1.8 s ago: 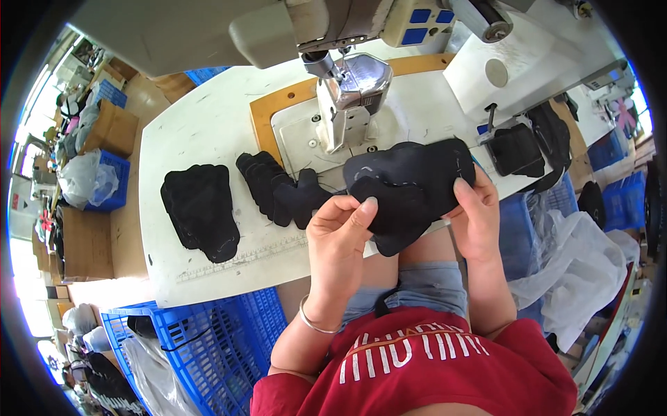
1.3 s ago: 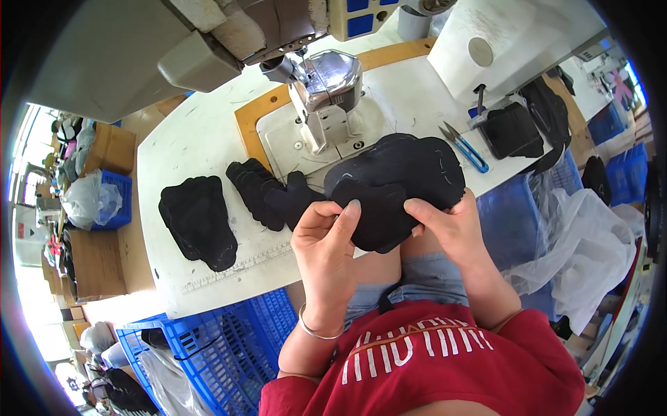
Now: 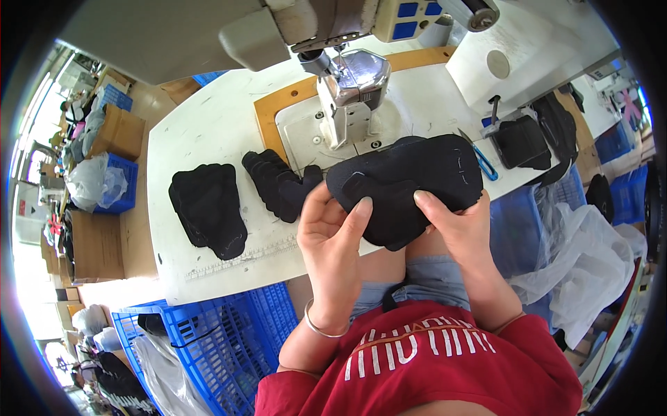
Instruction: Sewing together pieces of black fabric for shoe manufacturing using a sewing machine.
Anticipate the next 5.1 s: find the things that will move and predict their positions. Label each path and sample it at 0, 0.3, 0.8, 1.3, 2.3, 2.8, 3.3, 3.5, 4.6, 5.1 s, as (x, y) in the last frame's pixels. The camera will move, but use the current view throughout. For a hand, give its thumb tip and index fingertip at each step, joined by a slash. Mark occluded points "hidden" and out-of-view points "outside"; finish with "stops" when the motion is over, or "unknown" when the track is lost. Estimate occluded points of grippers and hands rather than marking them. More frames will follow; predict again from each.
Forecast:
large black fabric panel: (409, 181) (409, 180) (398, 166) (355, 119) (341, 112) (340, 114) (338, 111) (340, 114) (334, 120) (341, 120)
small three-lobed black fabric patch: (384, 204) (384, 202) (373, 191) (333, 130) (322, 120) (327, 122) (326, 121) (329, 121) (341, 117) (349, 116)
left hand: (363, 201)/(345, 177) (362, 199)/(357, 184) (379, 187)/(381, 177) (327, 109)/(331, 104) (311, 98)/(317, 93) (313, 100)/(319, 96) (310, 98)/(317, 91) (318, 97)/(315, 88) (322, 101)/(319, 96) (325, 103)/(323, 100)
right hand: (415, 194)/(415, 186) (418, 193)/(417, 182) (408, 182)/(405, 172) (406, 139)/(386, 102) (392, 117)/(365, 89) (393, 111)/(367, 86) (387, 111)/(368, 82) (379, 111)/(372, 80) (370, 110)/(371, 129) (369, 127)/(365, 142)

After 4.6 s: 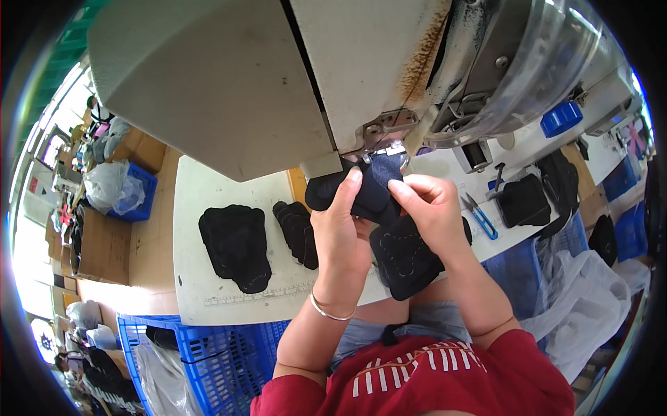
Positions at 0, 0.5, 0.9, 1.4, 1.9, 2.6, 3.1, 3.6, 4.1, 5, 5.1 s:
large black fabric panel: (361, 190) (366, 191) (361, 189) (360, 189) (361, 186) (358, 182) (356, 177) (369, 172) (362, 170) (340, 177) (338, 183)
small three-lobed black fabric patch: (367, 188) (373, 188) (369, 183) (368, 183) (370, 181) (370, 175) (371, 173) (373, 172) (365, 170) (358, 173) (352, 176)
left hand: (352, 173)/(349, 166) (355, 177)/(352, 170) (373, 188)/(374, 184) (367, 186)/(368, 181) (366, 186)/(367, 185) (366, 178)/(368, 179) (367, 182)/(370, 190) (356, 172)/(358, 174) (343, 163)/(347, 156) (355, 169)/(357, 172) (362, 171)/(361, 174)
right hand: (391, 185)/(390, 200) (389, 200)/(385, 210) (390, 203)/(395, 219) (392, 199)/(407, 218) (397, 194)/(410, 216) (397, 183)/(409, 203) (385, 181)/(400, 203) (372, 189)/(369, 203) (370, 181)/(361, 196) (380, 178)/(376, 193) (393, 174)/(390, 186)

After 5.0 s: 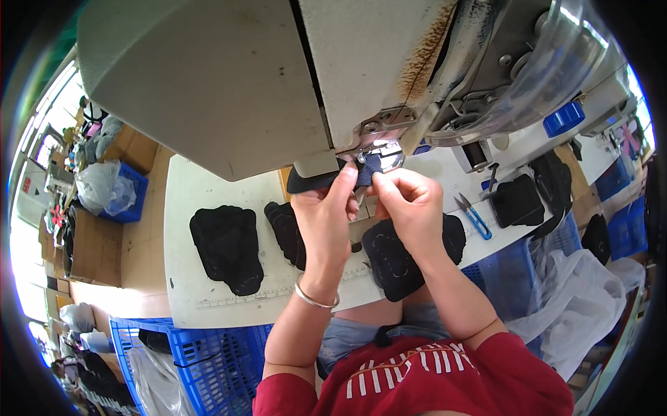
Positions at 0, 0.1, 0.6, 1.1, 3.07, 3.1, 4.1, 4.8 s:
large black fabric panel: (333, 177) (331, 184) (335, 181) (334, 185) (347, 196) stops
small three-lobed black fabric patch: (351, 173) (346, 176) (345, 179) (343, 178) (356, 190) stops
left hand: (349, 169)/(351, 173) (356, 171)/(355, 175) (316, 175)/(327, 182) (322, 185)/(331, 189) (369, 198)/(374, 200) (368, 199)/(374, 200) (375, 205)/(381, 204) (373, 203)/(376, 197)
right hand: (374, 178)/(370, 194) (387, 174)/(384, 186) (377, 191)/(371, 171) (382, 185)/(376, 165) (393, 203)/(390, 212) (391, 204)/(390, 214) (394, 196)/(400, 212) (421, 150)/(408, 152)

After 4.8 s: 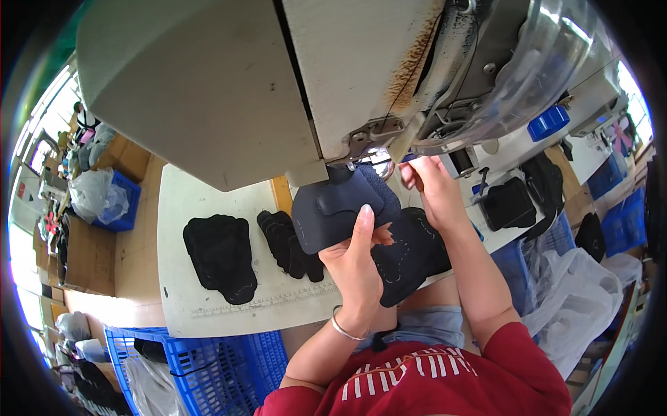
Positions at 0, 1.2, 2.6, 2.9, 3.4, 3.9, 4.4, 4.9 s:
large black fabric panel: (340, 208) (332, 204) (316, 181) (315, 183) (314, 178) (331, 198) (333, 201) (338, 203)
small three-lobed black fabric patch: (351, 194) (344, 192) (330, 177) (329, 178) (325, 176) (330, 182) (327, 187) (327, 188)
left hand: (364, 210)/(367, 204) (356, 204)/(356, 202) (334, 176)/(342, 176) (332, 176)/(343, 172) (318, 172)/(327, 173) (311, 167)/(312, 160) (316, 173)/(318, 164) (316, 184)/(321, 175)
right hand: (412, 156)/(399, 159) (377, 197)/(389, 214) (386, 207)/(389, 220) (393, 216)/(395, 229) (389, 226)/(392, 238) (378, 221)/(375, 195) (369, 207)/(361, 178) (372, 198)/(366, 176)

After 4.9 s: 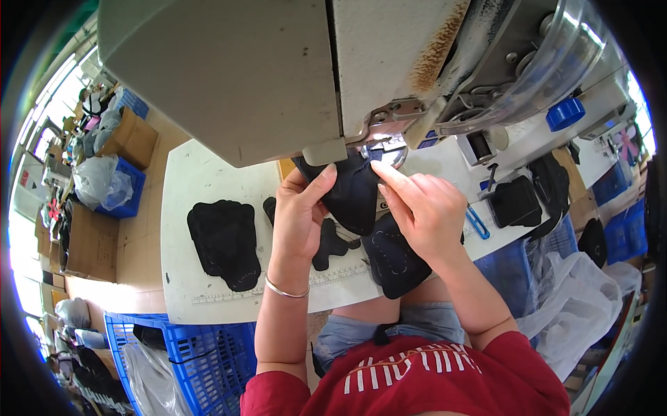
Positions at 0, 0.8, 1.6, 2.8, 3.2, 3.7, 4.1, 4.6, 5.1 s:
large black fabric panel: (348, 190) (361, 200) (379, 192) (376, 182) (375, 186) (373, 187) (372, 187) (368, 180) (368, 175)
small three-lobed black fabric patch: (338, 175) (344, 181) (358, 187) (353, 182) (353, 177) (349, 172) (347, 171) (340, 165) (336, 170)
left hand: (326, 170)/(331, 162) (335, 184)/(340, 172) (371, 198)/(366, 181) (368, 182)/(368, 173) (364, 175)/(360, 162) (354, 168)/(350, 156) (346, 165)/(348, 157) (340, 156)/(344, 150) (345, 163)/(345, 155)
right hand: (382, 187)/(378, 164) (389, 197)/(381, 173) (418, 158)/(409, 159) (426, 155)/(432, 135) (407, 180)/(406, 183) (414, 178)/(415, 174) (398, 194)/(402, 211) (395, 177)/(398, 192) (407, 156)/(405, 162)

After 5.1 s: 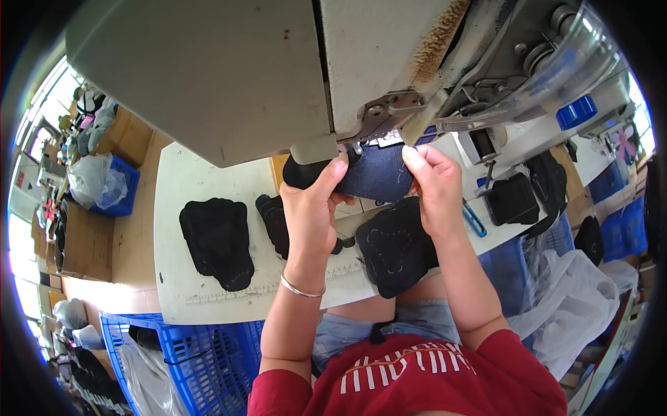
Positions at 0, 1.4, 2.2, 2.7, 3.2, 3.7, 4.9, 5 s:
large black fabric panel: (363, 172) (361, 171) (352, 199) (406, 289) (447, 281) (479, 261) (419, 271) (384, 267)
small three-lobed black fabric patch: (329, 167) (337, 175) (340, 198) (404, 283) (447, 273) (478, 251) hidden hidden
left hand: (339, 160)/(339, 152) (348, 168)/(349, 167) (332, 204)/(332, 191) (387, 285)/(392, 269) (434, 270)/(434, 256) (468, 245)/(467, 238) (401, 315)/(415, 304) (367, 314)/(370, 314)
right hand: (403, 152)/(401, 158) (397, 154)/(398, 138) (390, 223)/(411, 172) (429, 256)/(425, 264) (469, 251)/(463, 254) (496, 233)/(488, 232) (467, 275)/(472, 278) (436, 287)/(444, 295)

